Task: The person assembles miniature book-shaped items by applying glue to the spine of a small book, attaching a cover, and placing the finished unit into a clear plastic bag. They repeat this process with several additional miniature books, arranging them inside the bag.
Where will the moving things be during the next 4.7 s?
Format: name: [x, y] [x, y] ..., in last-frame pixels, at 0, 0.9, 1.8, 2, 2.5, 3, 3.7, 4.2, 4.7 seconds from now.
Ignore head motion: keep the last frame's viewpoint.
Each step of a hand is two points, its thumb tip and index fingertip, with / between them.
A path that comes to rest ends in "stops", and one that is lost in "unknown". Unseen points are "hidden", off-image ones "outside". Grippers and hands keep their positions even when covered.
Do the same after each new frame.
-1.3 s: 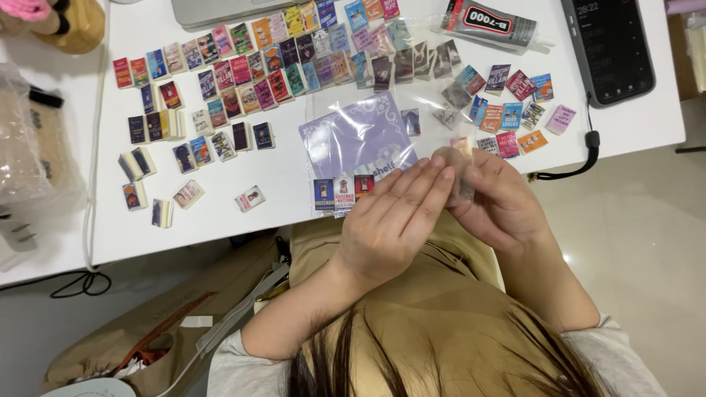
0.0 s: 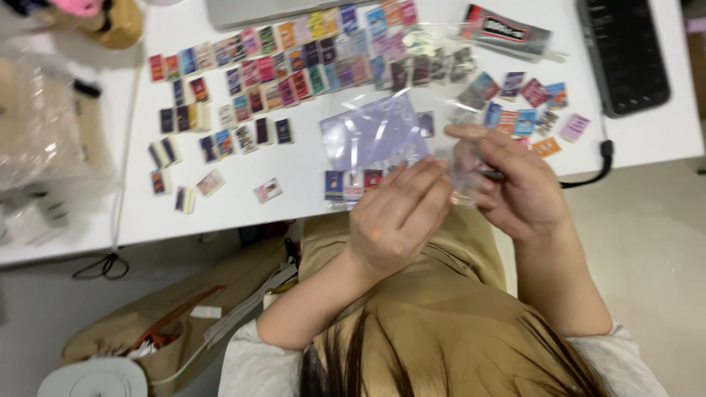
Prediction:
clear plastic bag with miniature books: [403, 124] [411, 138] [415, 137] [416, 131] [413, 131] [415, 125] [434, 125] [431, 124] [429, 116]
pink miniature book: hidden hidden [483, 174] [481, 170] [474, 159] [467, 149] hidden hidden hidden
left hand: [452, 193]/[452, 178] [439, 212]/[451, 176] [429, 208]/[454, 167] [433, 203]/[454, 168] [462, 205]/[460, 167] [439, 190]/[454, 156] [429, 175]/[447, 151] [451, 181]/[453, 153] [457, 184]/[458, 154]
right hand: [486, 147]/[450, 136] [463, 163]/[462, 184] [464, 182]/[446, 152] [479, 165]/[460, 134] [459, 161]/[456, 167] [484, 153]/[480, 154] [537, 144]/[536, 153] [540, 99]/[520, 145] [509, 84]/[496, 115]

